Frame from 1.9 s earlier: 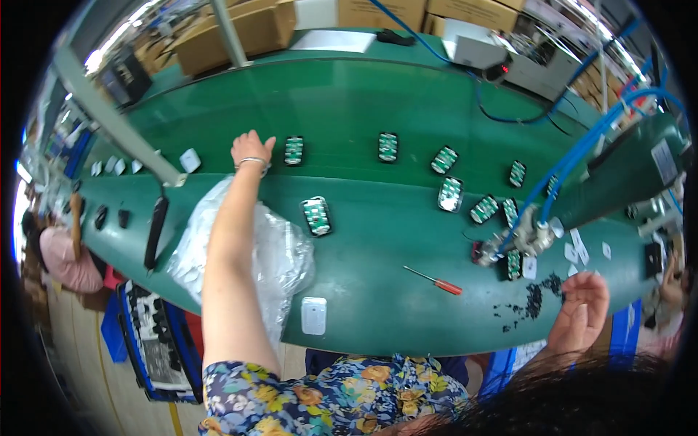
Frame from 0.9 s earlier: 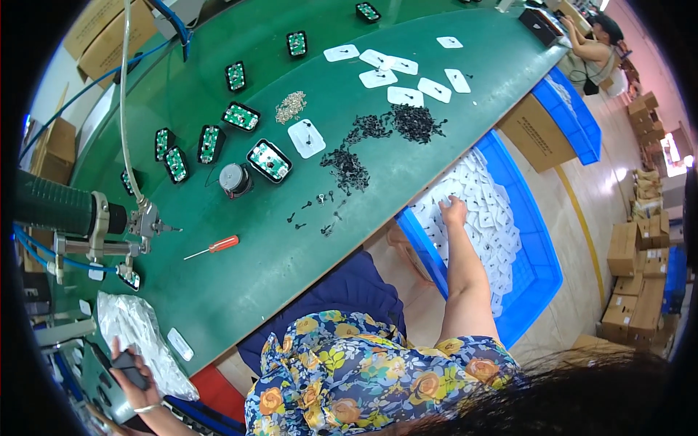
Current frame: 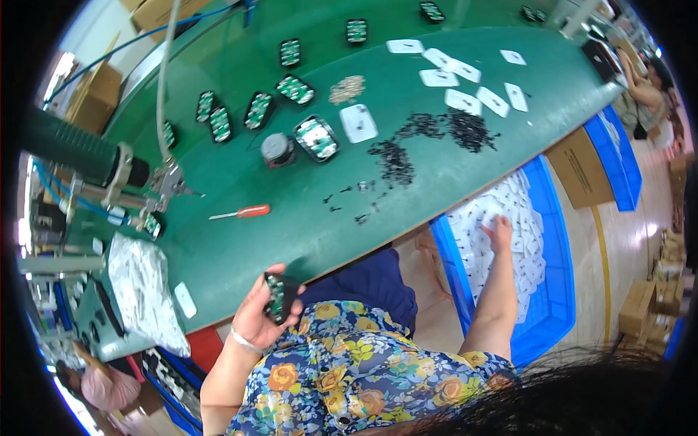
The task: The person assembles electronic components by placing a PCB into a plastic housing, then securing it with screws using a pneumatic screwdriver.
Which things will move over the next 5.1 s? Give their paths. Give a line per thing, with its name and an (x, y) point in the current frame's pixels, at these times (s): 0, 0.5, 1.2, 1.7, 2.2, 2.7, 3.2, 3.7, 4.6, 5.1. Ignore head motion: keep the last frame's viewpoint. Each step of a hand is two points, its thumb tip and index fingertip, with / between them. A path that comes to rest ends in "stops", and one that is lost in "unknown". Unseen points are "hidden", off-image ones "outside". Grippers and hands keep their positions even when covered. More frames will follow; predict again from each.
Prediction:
green pneumatic screwdriver: (87, 155) (87, 155) (87, 155) (87, 155) (87, 155) (87, 155) (84, 180) (76, 212) (95, 208) (93, 226)
black housing with circuit board: (280, 298) (276, 287) (250, 293) (251, 293) (235, 278) (228, 282) (249, 276) (248, 275) (237, 264) (236, 264)
white plastic cover: (492, 221) (350, 278) (259, 289) (249, 285) (240, 281) (225, 283) (246, 276) (245, 275) (233, 264) (232, 264)
left hand: (273, 284)/(288, 265) (260, 293)/(279, 261) (259, 312)/(243, 276) (251, 313)/(234, 271) (234, 290)/(225, 258) (219, 276)/(223, 258) (244, 274)/(246, 256) (239, 271)/(247, 255) (223, 260)/(238, 244) (220, 260)/(238, 245)
right hand: (502, 217)/(501, 216) (361, 265)/(350, 256) (238, 244)/(245, 269) (238, 239)/(237, 271) (247, 287)/(255, 259) (94, 125)/(145, 20) (40, 242)/(44, 167) unknown

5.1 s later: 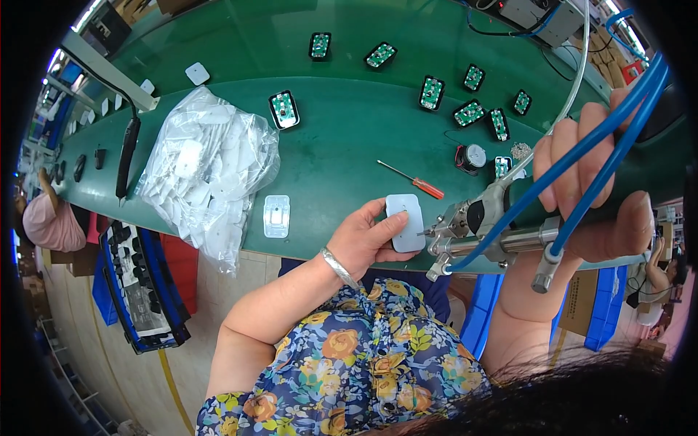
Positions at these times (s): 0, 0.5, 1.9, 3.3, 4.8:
green pneumatic screwdriver: (594, 183) (594, 175) (633, 187) (480, 45) (480, 45)
black housing with circuit board: (401, 223) (389, 217) (335, 172) hidden (221, 71)
white plastic cover: (405, 222) (391, 214) (340, 169) hidden (221, 69)
black housing with circuit board: (320, 46) (320, 46) (320, 46) hidden (412, 231)
left hand: (406, 213)/(412, 207) (390, 208)/(394, 198) (342, 153)/(344, 141) (174, 74)/(179, 70) (422, 251)/(412, 203)
right hand: (645, 213)/(600, 71) (665, 182)/(627, 82) (664, 226)/(628, 119) (504, 274)/(505, 278) (477, 241)/(435, 217)

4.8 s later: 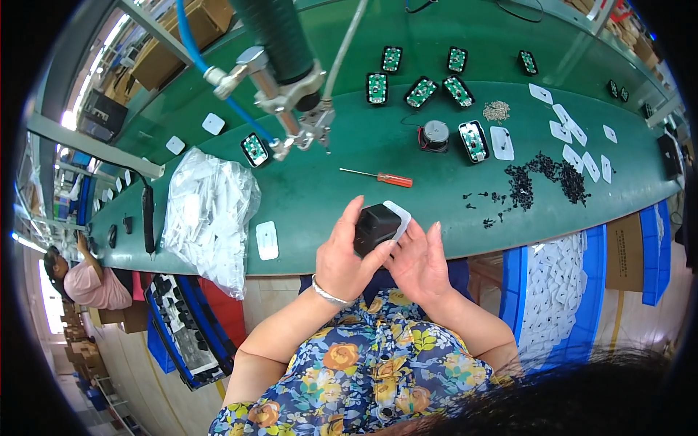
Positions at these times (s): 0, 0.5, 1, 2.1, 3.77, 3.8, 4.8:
green pneumatic screwdriver: (281, 46) (281, 46) (281, 46) (314, 43) (244, 147) (245, 144) (351, 119)
black housing with circuit board: (376, 228) (381, 223) (370, 229) (348, 243) (358, 231) (359, 230) (358, 217)
white plastic cover: (399, 218) (396, 218) (380, 227) (336, 241) (350, 229) (352, 229) (354, 214)
left hand: (391, 245)/(365, 201) (399, 241)/(373, 200) (382, 246)/(360, 201) (342, 230)/(350, 215) (355, 226)/(360, 207) (356, 225)/(362, 206) (355, 214)/(361, 197)
right hand: (447, 221)/(399, 208) (444, 225)/(395, 204) (405, 241)/(394, 213) outside (429, 112)/(213, 9) (446, 110)/(225, 0) (340, 62)/outside

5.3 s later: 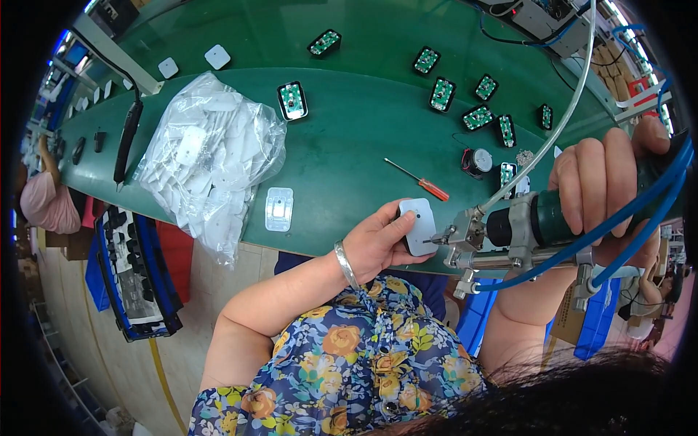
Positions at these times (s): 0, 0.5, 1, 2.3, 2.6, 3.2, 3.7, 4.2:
green pneumatic screwdriver: (573, 213) (556, 211) (642, 198) (488, 39) stops
black housing with circuit board: (411, 227) (403, 226) (360, 192) hidden hidden (249, 54) stops
white plastic cover: (418, 227) (415, 228) (364, 191) hidden hidden (250, 51) stops
black housing with circuit board: (324, 44) (324, 44) (324, 44) hidden (290, 166) (505, 289) (459, 270) (436, 260)
white plastic cover: hidden hidden hidden hidden hidden (516, 304) (425, 256) (414, 260)
left hand: (416, 214)/(428, 206) (420, 218)/(424, 203) (370, 170)/(370, 154) (227, 42)/(227, 37) (216, 150)/(221, 123) (450, 256)/(461, 253) (424, 286)/(447, 251) (411, 278)/(434, 244)
right hand: (624, 284)/(660, 136) (624, 264)/(631, 130) (655, 251)/(640, 139) (496, 297)/(499, 297) (490, 277)/(498, 277) (523, 305)/(523, 297) (464, 240)/(423, 241) (451, 236)/(412, 239)

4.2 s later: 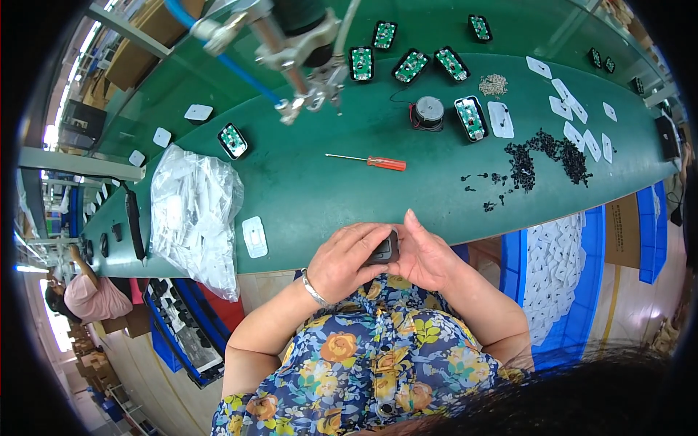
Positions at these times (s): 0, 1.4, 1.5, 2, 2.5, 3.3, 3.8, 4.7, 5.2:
black housing with circuit board: (381, 249) (296, 237) (304, 241) (314, 238) (319, 237) (361, 209) (418, 205) (422, 203) (418, 215)
white plastic cover: (394, 246) (392, 214) (401, 205) (401, 205) (401, 205) (401, 205) (401, 205) hidden hidden
left hand: (388, 268)/(393, 227) (332, 222)/(336, 194) (341, 228)/(343, 197) (347, 229)/(349, 203) (349, 231)/(353, 202) (353, 210)/(360, 189) (401, 227)/(397, 187) (403, 227)/(403, 186) (406, 245)/(417, 204)
right hand: (418, 211)/(377, 227) (399, 209)/(396, 181) (378, 222)/(374, 191) (362, 228)/(356, 206) (367, 230)/(360, 205) (442, 231)/(436, 215) (458, 224)/(450, 214) stops

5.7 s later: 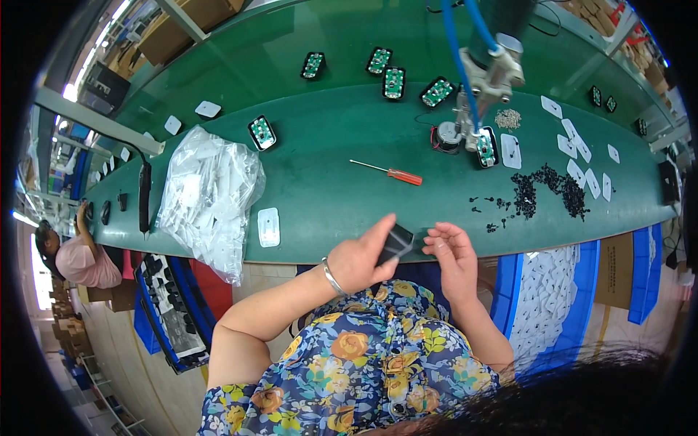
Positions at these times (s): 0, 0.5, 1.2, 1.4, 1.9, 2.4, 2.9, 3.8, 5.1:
green pneumatic screwdriver: (499, 38) (499, 38) outside (514, 55) (527, 117) (523, 118) (551, 105) (537, 149) (540, 166)
black housing with circuit board: (396, 243) (347, 238) (332, 234) (341, 240) (361, 241) (358, 234) (341, 223) (361, 220) (372, 222)
white plastic cover: (408, 249) (355, 240) (335, 233) (343, 240) (368, 241) (368, 235) (344, 222) (369, 218) (384, 220)
left hand: (396, 261)/(399, 223) (346, 238)/(354, 209) (332, 224)/(340, 211) (343, 231)/(347, 218) (373, 234)/(377, 215) (375, 227)/(378, 211) (352, 214)/(354, 196) (358, 211)/(371, 195) (375, 216)/(385, 199)
right hand: (440, 242)/(440, 224) (375, 244)/(370, 217) outside outside outside (296, 4)/outside outside (436, 108)/outside (547, 241)/outside

